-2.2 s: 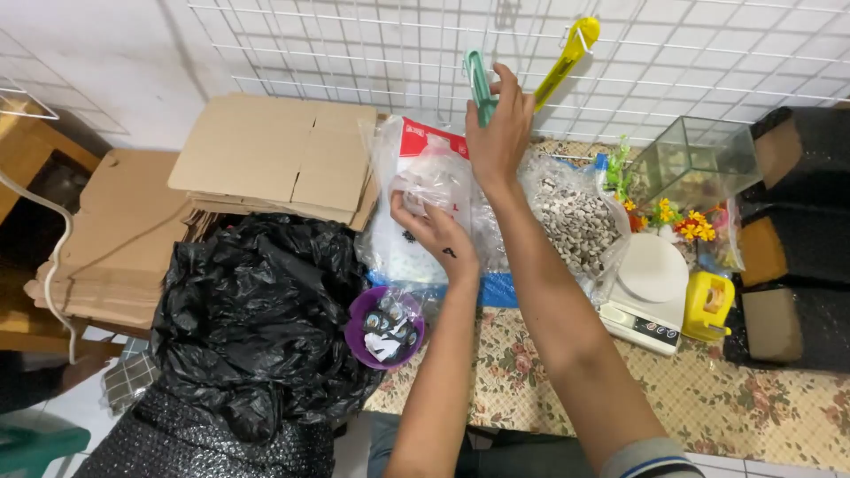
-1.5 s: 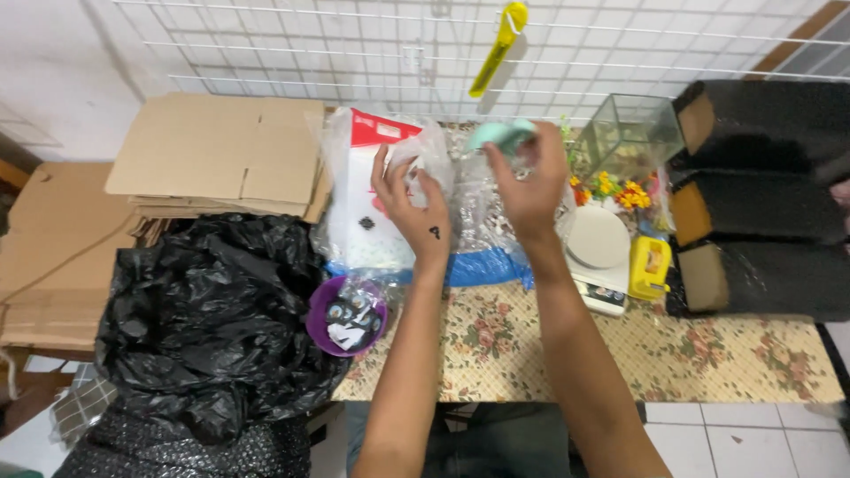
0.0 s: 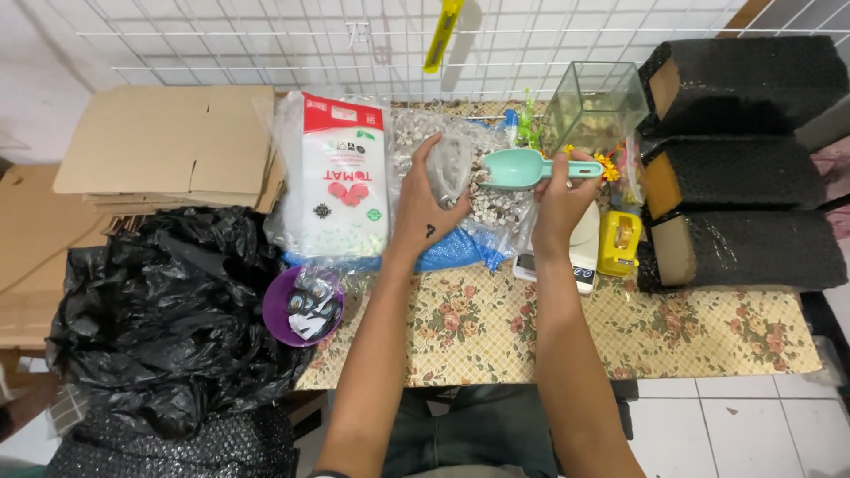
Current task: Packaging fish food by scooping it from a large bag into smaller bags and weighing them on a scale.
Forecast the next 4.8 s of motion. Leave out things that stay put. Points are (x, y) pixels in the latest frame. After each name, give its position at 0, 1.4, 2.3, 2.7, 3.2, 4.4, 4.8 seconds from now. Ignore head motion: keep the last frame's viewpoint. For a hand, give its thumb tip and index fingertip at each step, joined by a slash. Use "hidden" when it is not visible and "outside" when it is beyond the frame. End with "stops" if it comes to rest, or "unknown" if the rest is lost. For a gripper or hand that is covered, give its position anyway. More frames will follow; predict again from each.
mint green plastic scoop: (529, 167) (546, 167) (552, 162) (533, 155) (491, 162) (538, 167) (533, 156)
small clear plastic bag: (449, 166) (422, 154) (455, 167) (458, 167) (444, 168) (439, 161) (450, 165)
left hand: (471, 197)/(440, 139) (457, 162)/(400, 123) (483, 188)/(448, 136) (483, 188)/(449, 136) (479, 184)/(440, 139) (468, 171)/(428, 131) (478, 182)/(444, 139)
right hand: (563, 156)/(572, 155) (572, 152)/(579, 154) (591, 158)/(593, 161) (569, 152)/(576, 153) (506, 174)/(514, 172) (580, 157)/(582, 161) (577, 157)/(578, 158)

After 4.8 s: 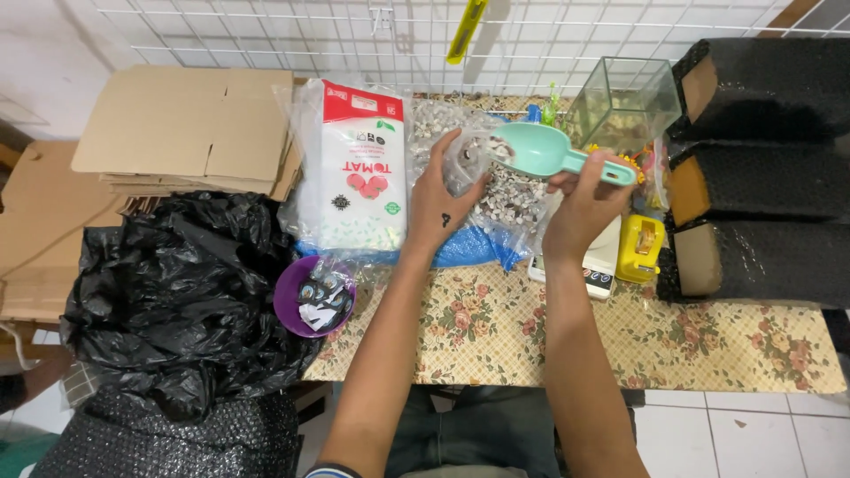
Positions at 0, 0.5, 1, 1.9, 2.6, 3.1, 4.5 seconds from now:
mint green plastic scoop: (552, 153) (516, 157) (513, 153) (539, 165) (547, 167) (526, 145) (537, 165)
left hand: (495, 178)/(462, 132) (493, 174)/(454, 126) (488, 173)/(450, 127) (479, 162)/(441, 123) (481, 163)/(448, 121) (488, 168)/(455, 128) (456, 158)/(456, 127)
right hand: (599, 155)/(601, 158) (543, 168)/(555, 166) (539, 173)/(550, 165) (577, 156)/(580, 157) (590, 160)/(598, 162) (568, 137)/(581, 133) (578, 156)/(603, 148)

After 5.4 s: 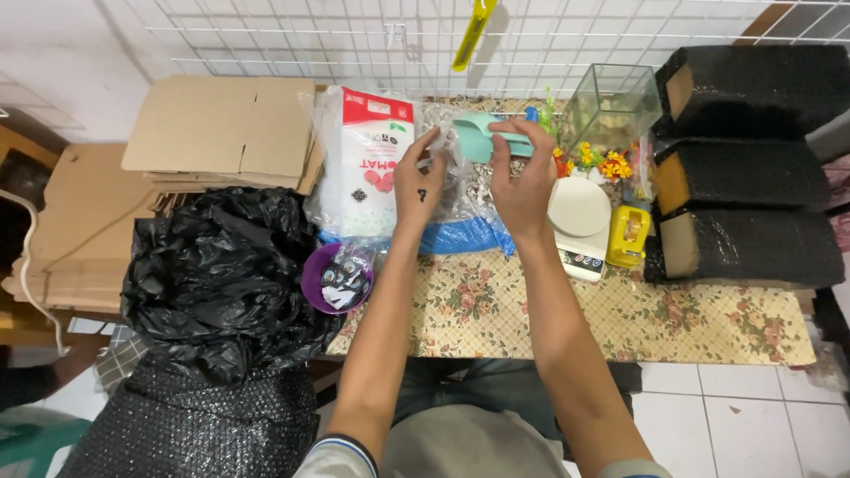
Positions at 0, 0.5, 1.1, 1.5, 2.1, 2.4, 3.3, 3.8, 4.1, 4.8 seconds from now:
mint green plastic scoop: (487, 138) (566, 169) (557, 165) (552, 149) (487, 137) (508, 141) (540, 167) (532, 143) (503, 140) (541, 159)
small clear plastic bag: (442, 151) (455, 149) (453, 151) (458, 152) (446, 151) (446, 150) (448, 153) (462, 149) (457, 152) (449, 157)
left hand: (443, 150)/(439, 127) (452, 157)/(449, 133) (451, 160)/(449, 143) (451, 159)/(452, 138) (448, 159)/(447, 130) (451, 164)/(452, 137) (435, 165)/(436, 139) (459, 163)/(459, 135) (450, 161)/(450, 130) (476, 173)/(434, 136)
right hand: (501, 134)/(518, 120) (578, 139)/(593, 121) (590, 146)/(616, 137) (599, 141)/(614, 138) (505, 130)/(521, 116) (533, 141)/(553, 134) (581, 158)/(600, 158) (577, 138)/(599, 136) (530, 133)/(551, 126) (560, 157)/(575, 160)

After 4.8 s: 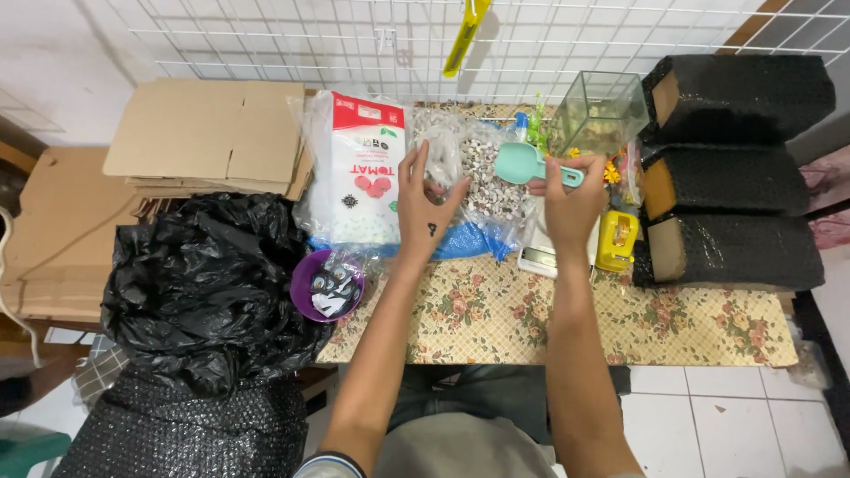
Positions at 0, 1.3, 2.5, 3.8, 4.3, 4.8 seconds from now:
mint green plastic scoop: (531, 166) (516, 173) (543, 180) (498, 158) (481, 155) (469, 157)
left hand: (467, 180)/(425, 142) (446, 196)/(431, 156) (467, 179)/(419, 135) (464, 181)/(423, 138) (461, 188)/(427, 144) (458, 186)/(426, 142)
right hand: (550, 164)/(564, 167) (539, 185)/(526, 181) (566, 178)/(563, 177) (511, 155)/(527, 163) (493, 146)/(507, 155) (470, 164)/(480, 139)

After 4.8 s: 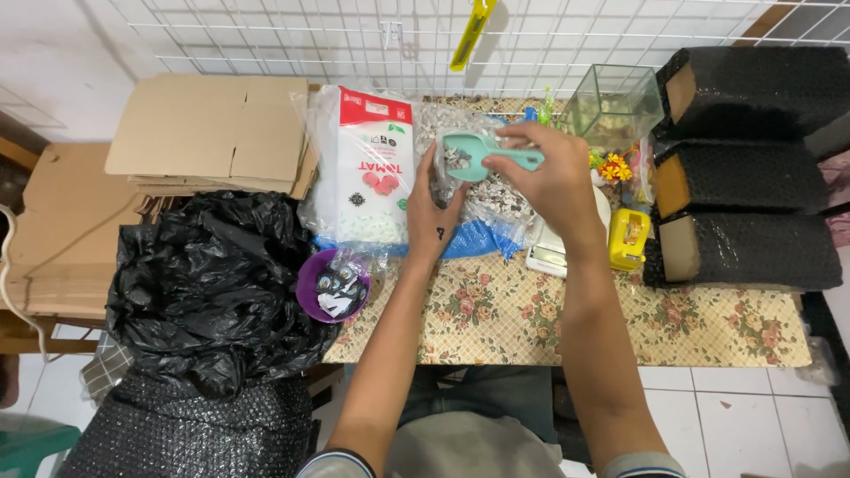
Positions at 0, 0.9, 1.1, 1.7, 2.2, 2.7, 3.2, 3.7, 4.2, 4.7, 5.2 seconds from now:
mint green plastic scoop: (479, 157) (554, 165) (557, 186) (535, 174) (555, 176) (535, 155) (506, 154) (497, 155) (484, 158) (558, 162) (590, 204)
right hand: (481, 164)/(492, 138) (592, 146)/(582, 154) (597, 158)/(588, 171) (572, 169)/(572, 171) (597, 179)/(597, 181) (585, 156)/(582, 158) (560, 157)/(563, 155) (542, 157)/(545, 157) (501, 167)/(506, 166) (607, 169)/(608, 168) (652, 184)/(648, 183)

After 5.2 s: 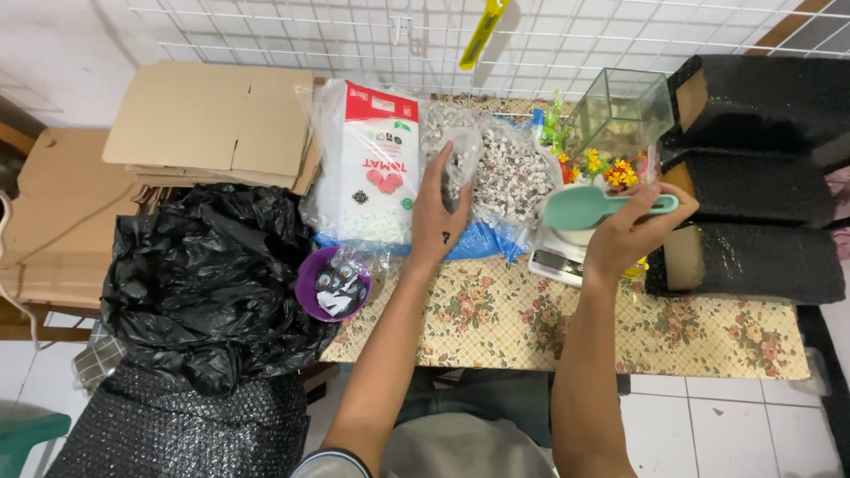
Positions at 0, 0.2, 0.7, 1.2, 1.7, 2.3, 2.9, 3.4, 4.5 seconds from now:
mint green plastic scoop: (596, 207) (581, 212) (587, 198) (581, 172) (542, 175) (557, 176) (512, 154) (503, 159) (494, 157)
right hand: (661, 189)/(657, 188) (628, 176)/(625, 178) (642, 176)/(642, 182) (618, 147)/(628, 153) (580, 164)/(585, 170) (602, 177)/(605, 183) (559, 147)/(564, 149) (545, 152)/(547, 156) (502, 185)/(506, 187)

